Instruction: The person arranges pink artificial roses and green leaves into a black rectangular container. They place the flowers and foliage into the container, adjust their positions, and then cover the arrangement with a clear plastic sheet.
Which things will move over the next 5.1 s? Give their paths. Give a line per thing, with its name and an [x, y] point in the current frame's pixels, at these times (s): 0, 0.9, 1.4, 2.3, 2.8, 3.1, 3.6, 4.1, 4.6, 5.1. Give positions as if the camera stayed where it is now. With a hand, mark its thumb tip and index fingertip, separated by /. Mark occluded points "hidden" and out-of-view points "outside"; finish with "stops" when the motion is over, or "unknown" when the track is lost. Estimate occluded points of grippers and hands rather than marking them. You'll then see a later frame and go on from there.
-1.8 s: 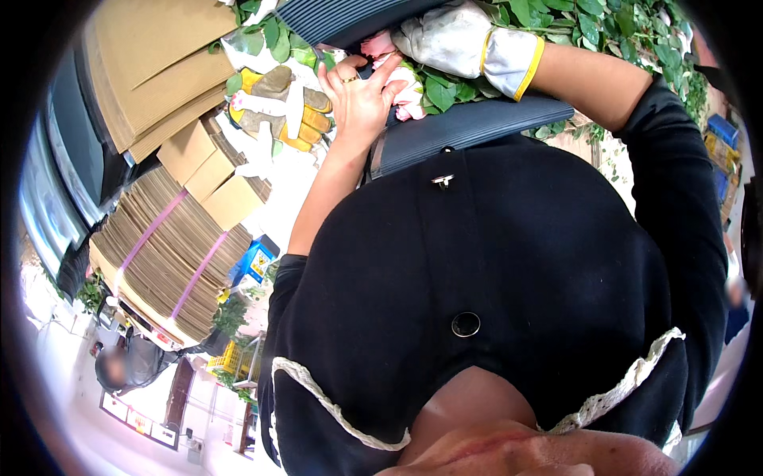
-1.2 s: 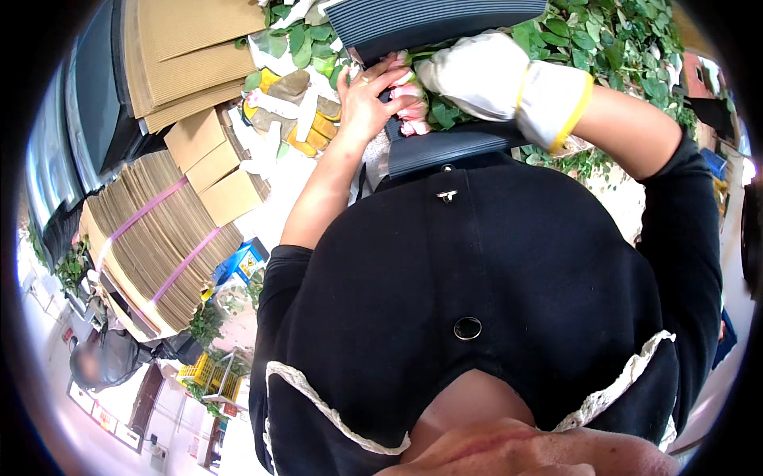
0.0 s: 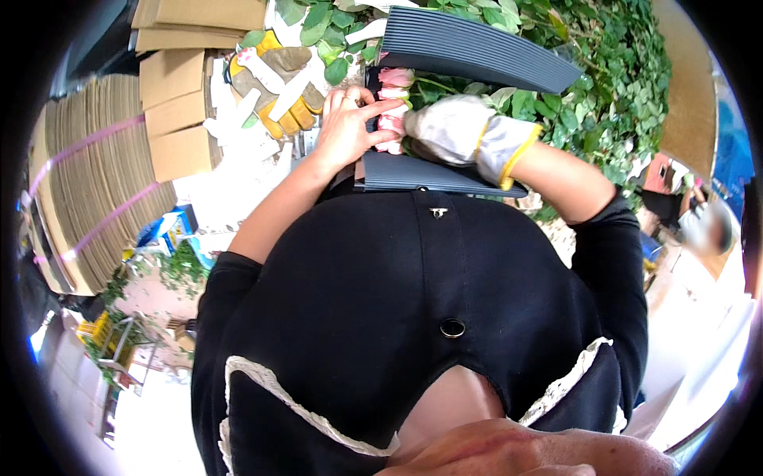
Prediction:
dark grey corrugated sheet: hidden hidden hidden hidden hidden [405, 75] [384, 19] [239, 7] [250, 26] [250, 26]
bunch of pink roses: [403, 109] [405, 108] [405, 114] [409, 110] [401, 123] [410, 124] [428, 128] [428, 128] [404, 115] [405, 115]
left hand: [393, 137]/[397, 105] [391, 134]/[398, 99] [389, 130]/[396, 99] [400, 139]/[409, 108] [397, 103]/[409, 102] [368, 70]/[393, 75] [289, 66]/[289, 53] [198, 83]/[193, 82] [390, 116]/[392, 89] [373, 118]/[370, 91]
right hand: [415, 134]/[422, 125] [435, 82]/[439, 74] [485, 121]/[468, 100] unknown

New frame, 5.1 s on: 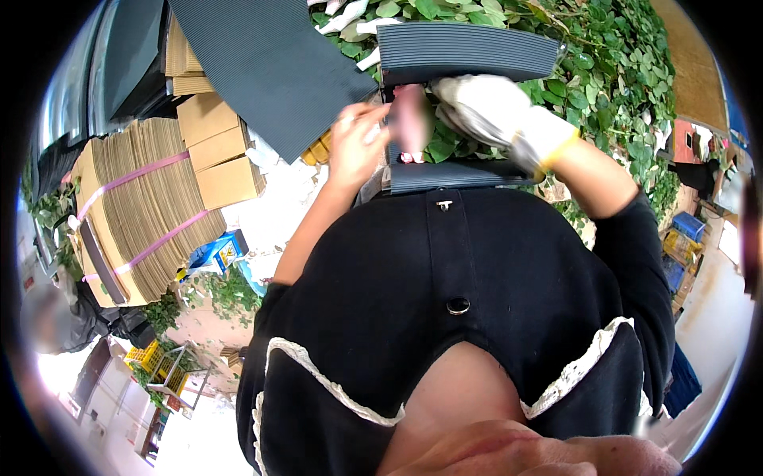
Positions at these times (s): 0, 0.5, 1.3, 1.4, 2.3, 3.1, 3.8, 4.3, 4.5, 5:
dark grey corrugated sheet: [268, 65] [247, 47] [459, 77] [457, 76] [460, 53] stops
small brown cardboard piece: hidden hidden hidden hidden [195, 153] [435, 121] [443, 106] [442, 114] [439, 115] [438, 97]
bunch of pink roses: [420, 124] [429, 138] hidden hidden hidden hidden hidden hidden hidden hidden
left hand: [395, 133]/[388, 109] [216, 104]/[205, 93] [397, 136]/[378, 119] [422, 149]/[421, 99] [427, 152]/[428, 107] [419, 152]/[422, 107] [412, 163]/[434, 105] [404, 167]/[423, 147] [402, 166]/[419, 146] [402, 123]/[414, 126]
right hand: [449, 107]/[451, 98] [507, 152]/[489, 137] [454, 140]/[425, 120] [453, 144]/[426, 124] [241, 141]/[236, 135] [437, 125]/[450, 136] [441, 142]/[450, 136] outside outside [667, 125]/[673, 115]

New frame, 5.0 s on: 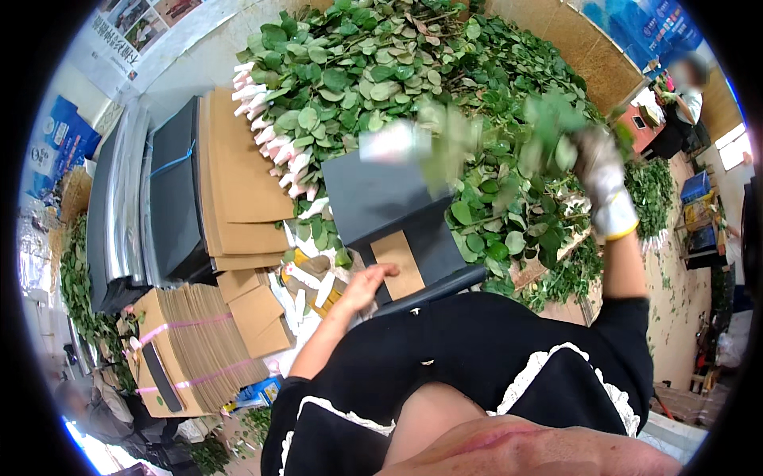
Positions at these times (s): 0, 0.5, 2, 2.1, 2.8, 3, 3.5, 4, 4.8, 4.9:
pink rose with leafy stem: [459, 145] [431, 272] [424, 279] stops
pink rose with leafy stem: hidden hidden hidden hidden [493, 79] [496, 79] [416, 185] [428, 256] [423, 261] [423, 261]
pink rose with leafy stem: hidden hidden hidden hidden hidden hidden hidden hidden [541, 54] [437, 119]
white mesh bud sleeve: [391, 143] [404, 286] [397, 290] stops
left hand: [383, 271]/[395, 269] [408, 295]/[408, 279] [400, 300]/[402, 280] [400, 300]/[403, 281] [398, 299]/[392, 274] [393, 289]/[390, 272] [392, 279]/[387, 268] [389, 286]/[387, 271] [392, 279]/[387, 251] [394, 279]/[388, 251]
right hand: [573, 146]/[569, 134] [466, 260]/[459, 255] [505, 223]/[499, 218] [498, 212]/[491, 205] [520, 82]/[519, 75] [521, 95]/[520, 85] [496, 171]/[486, 149] [491, 165]/[486, 142] [583, 82]/[583, 59] [507, 118]/[484, 91]

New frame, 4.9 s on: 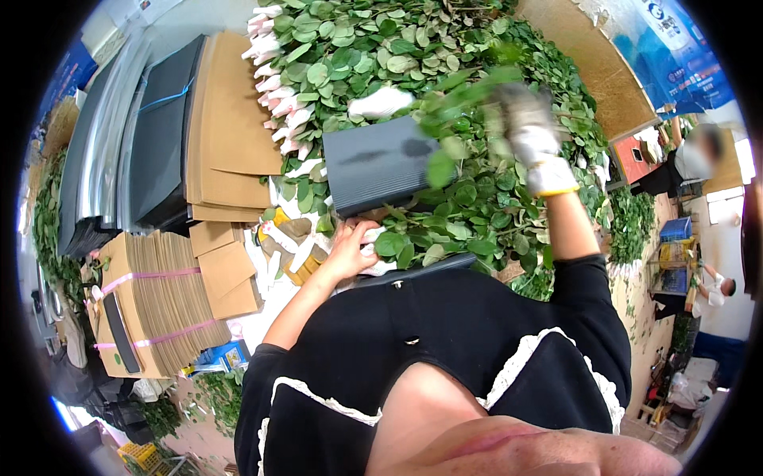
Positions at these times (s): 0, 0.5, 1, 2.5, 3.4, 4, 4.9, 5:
pink rose with leafy stem: [459, 101] [394, 109] stops
pink rose with leafy stem: hidden hidden [323, 36] [421, 235] [412, 234] stops
pink rose with leafy stem: hidden hidden hidden hidden hidden hidden [538, 99] [558, 103]
left hand: [375, 255]/[374, 226] [383, 267]/[386, 240] [386, 267]/[382, 238] [379, 259]/[373, 223] [375, 267]/[375, 238] [369, 265]/[365, 231] [373, 253]/[370, 221] [372, 254]/[370, 223]
right hand: [522, 117]/[505, 86] [406, 45]/[406, 45] [384, 12]/[383, 7] [486, 174]/[475, 160] [454, 60]/[452, 50] [448, 119]/[445, 118] [607, 107]/[607, 107] [621, 111]/[621, 104]

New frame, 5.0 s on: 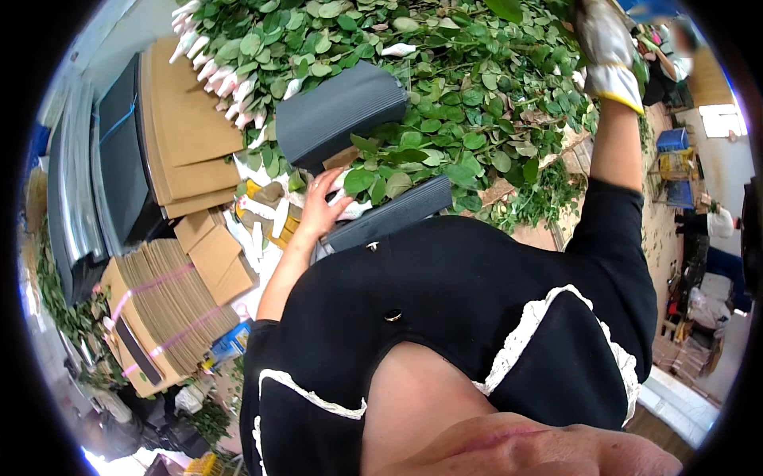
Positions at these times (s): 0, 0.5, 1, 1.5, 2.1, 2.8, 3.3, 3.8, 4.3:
pink rose with leafy stem: [507, 7] [380, 141] hidden hidden hidden [347, 159] stops
pink rose with leafy stem: [439, 50] [439, 50] [439, 50] [454, 46] [364, 63] stops
white mesh bud sleeves: hidden hidden hidden hidden hidden [352, 180] [289, 200] [261, 249] hidden
white mesh bud sleeve: [354, 211] [354, 211] [354, 211] [354, 211] [354, 211] [354, 211] [354, 211] [354, 211] [314, 224]
left hand: [348, 201]/[339, 169] [354, 199]/[348, 166] [352, 205]/[348, 173] [355, 204]/[348, 173] [357, 201]/[348, 169] [333, 167]/[331, 169] [265, 202]/[269, 202] [315, 219]/[316, 219] [304, 240]/[304, 231]
right hand: [580, 7]/[579, 1] [449, 128]/[441, 123] [479, 46]/[477, 41] [495, 58]/[500, 52] [414, 75]/[399, 56] [379, 190]/[348, 165] [378, 184]/[361, 169] [391, 186]/[373, 168] [393, 186]/[380, 174]

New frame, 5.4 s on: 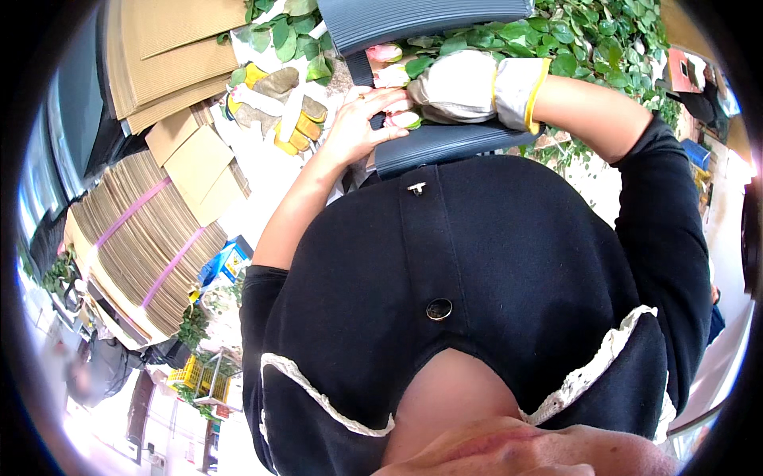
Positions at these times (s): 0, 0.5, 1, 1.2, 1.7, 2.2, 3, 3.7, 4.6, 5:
pink rose with leafy stem: [408, 52] [408, 52] [395, 56] [394, 62] hidden hidden hidden hidden hidden [404, 50]
pink rose with leafy stem: hidden hidden hidden hidden hidden hidden [426, 67] [455, 60] [410, 57] [409, 67]
white mesh bud sleeve: hidden hidden hidden hidden hidden hidden [393, 72] [414, 67] [325, 96] [289, 113]
left hand: [404, 135]/[403, 96] [403, 133]/[401, 99] [401, 117]/[404, 86] [398, 115]/[398, 80] [390, 100]/[395, 80] [390, 102]/[389, 67] [396, 92]/[391, 61] [386, 70]/[396, 63] [390, 83]/[396, 63] [312, 150]/[302, 114]
right hand: [432, 107]/[426, 95] [431, 92]/[427, 91] [403, 64]/[404, 57] [396, 67]/[397, 58] [516, 38]/[511, 17] unknown

